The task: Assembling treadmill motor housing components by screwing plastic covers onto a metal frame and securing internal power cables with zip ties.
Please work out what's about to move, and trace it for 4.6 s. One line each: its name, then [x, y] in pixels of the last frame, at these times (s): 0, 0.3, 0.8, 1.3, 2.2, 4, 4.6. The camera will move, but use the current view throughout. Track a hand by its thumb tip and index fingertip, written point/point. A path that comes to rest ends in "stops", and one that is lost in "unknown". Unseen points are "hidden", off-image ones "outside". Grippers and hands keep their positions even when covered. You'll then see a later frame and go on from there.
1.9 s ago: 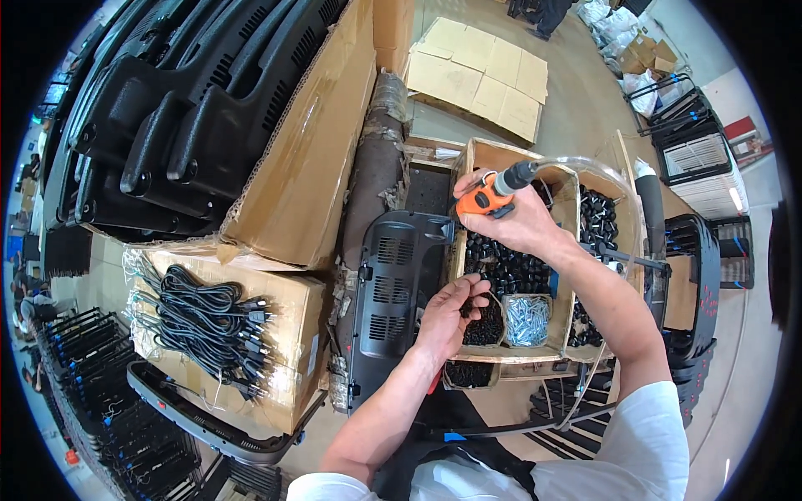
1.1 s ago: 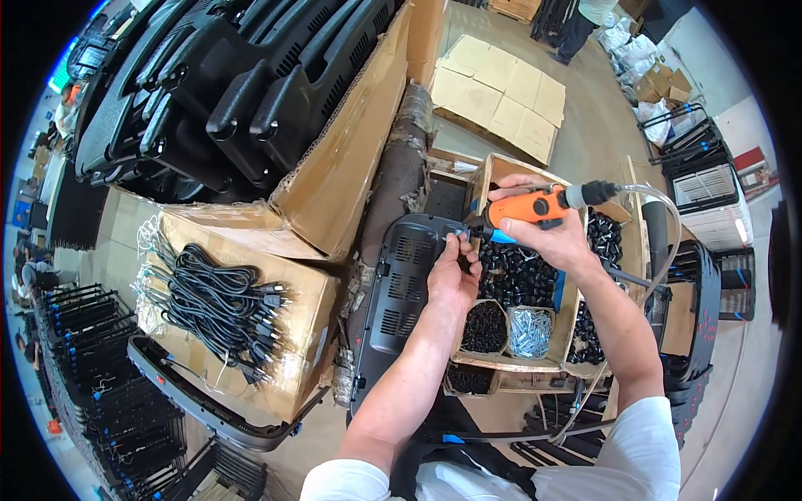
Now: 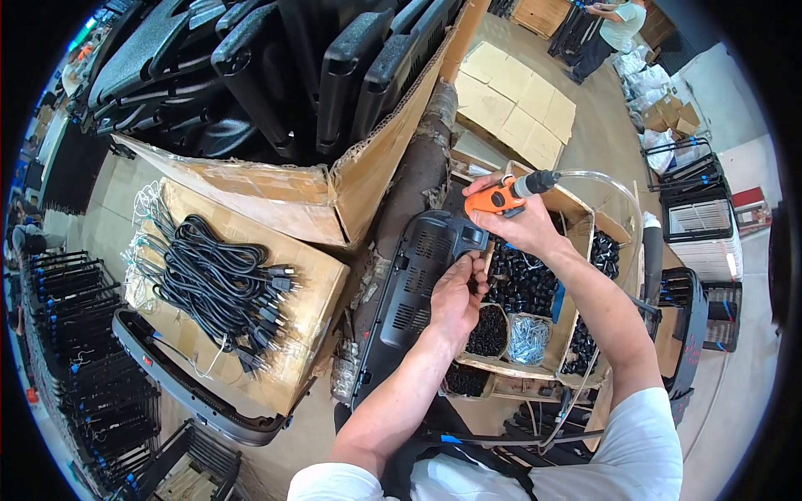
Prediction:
orange pneumatic screwdriver: [501, 197] [498, 198] [511, 225] [459, 219] [523, 192] [551, 214] [556, 493]
metal frame with black vented motor cover: [417, 278] [417, 278] [417, 278] [417, 278] [417, 278] [417, 278] [411, 319]
handful of small black screws: [472, 283] [469, 283] [448, 263] [448, 275] hidden hidden hidden
left hand: [465, 256]/[477, 254] [456, 251]/[470, 254] [428, 238]/[442, 238] [432, 253]/[448, 249] [448, 337]/[464, 338] [466, 361]/[472, 363] [466, 429]/[460, 419]
right hand: [475, 221]/[476, 191] [473, 221]/[474, 191] [484, 246]/[480, 201] [434, 242]/[430, 202] [492, 212]/[493, 176] [529, 242]/[535, 214] [552, 489]/[553, 480]

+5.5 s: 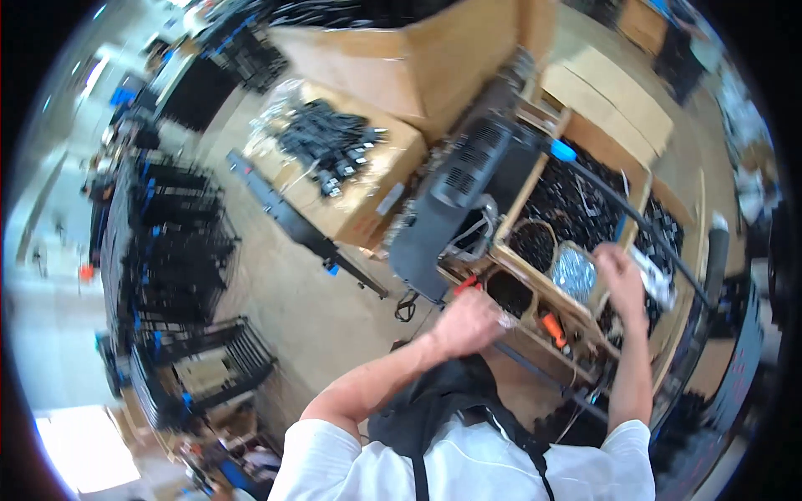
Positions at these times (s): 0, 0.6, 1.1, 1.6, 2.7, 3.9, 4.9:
metal frame with black vented motor cover: [457, 194] [423, 210] [193, 176] [250, 237] [264, 226] stops
bare black metal frame with blue clips: hidden hidden hidden hidden hidden outside [601, 456]
left hand: [503, 330]/[498, 322] [448, 323]/[461, 328] [241, 267]/[253, 261] [242, 219]/[242, 214] [303, 270]/[308, 274] outside [527, 348]/[521, 349]
right hand: [602, 259]/[599, 257] [601, 158]/[616, 170] [267, 356]/[278, 285] [338, 324]/[337, 313] [411, 387]/[417, 390] outside outside

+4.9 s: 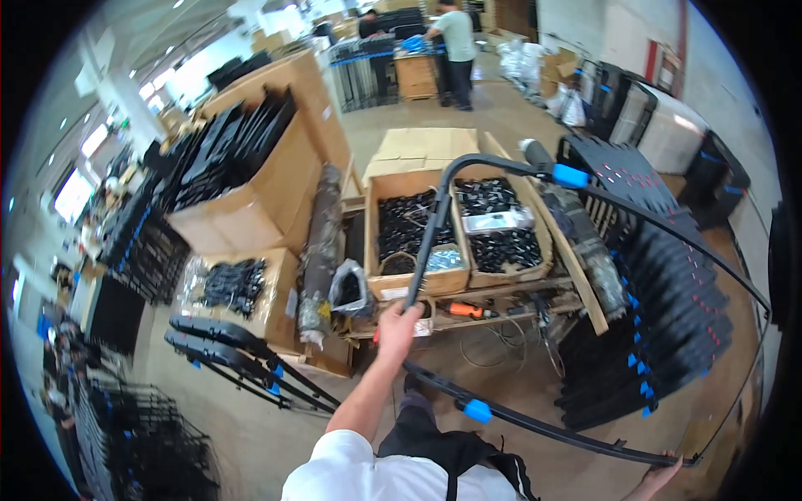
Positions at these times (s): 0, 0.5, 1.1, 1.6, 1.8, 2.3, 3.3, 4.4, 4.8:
bare black metal frame with blue clips: [551, 307] [429, 245] [456, 272] [473, 265] stops
black pistol-grip pneumatic tool: [533, 304] [533, 304] [533, 304] [529, 307] [559, 317] [645, 256] [638, 265] [565, 148] [562, 149]
left hand: [418, 308]/[419, 315] [307, 311]/[308, 319] [297, 314]/[286, 313] [403, 259]/[401, 257] [489, 260]/[489, 260] [641, 246]/[643, 261] [638, 265]/[639, 272] [564, 140]/[568, 147] [563, 142]/[567, 150]
right hand: [676, 450]/[671, 445] [623, 259]/[620, 266] [567, 319]/[565, 313] [531, 317]/[535, 314] [552, 330]/[557, 327] [635, 281]/[636, 289] [625, 294]/[627, 302] [565, 161]/[568, 167] [563, 163]/[568, 171]

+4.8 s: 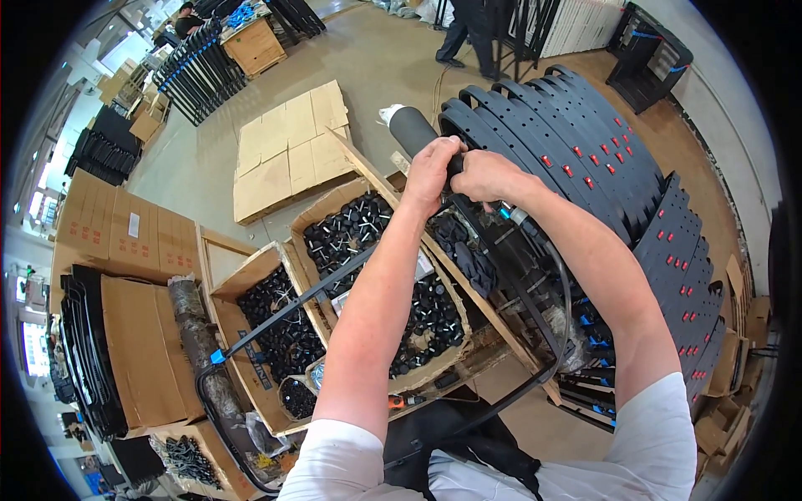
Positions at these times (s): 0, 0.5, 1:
left hand: [455, 138]/[466, 149] [453, 145]/[463, 150] [447, 127]/[455, 133]
right hand: [464, 186]/[476, 195] [461, 193]/[469, 197] [452, 181]/[461, 182]

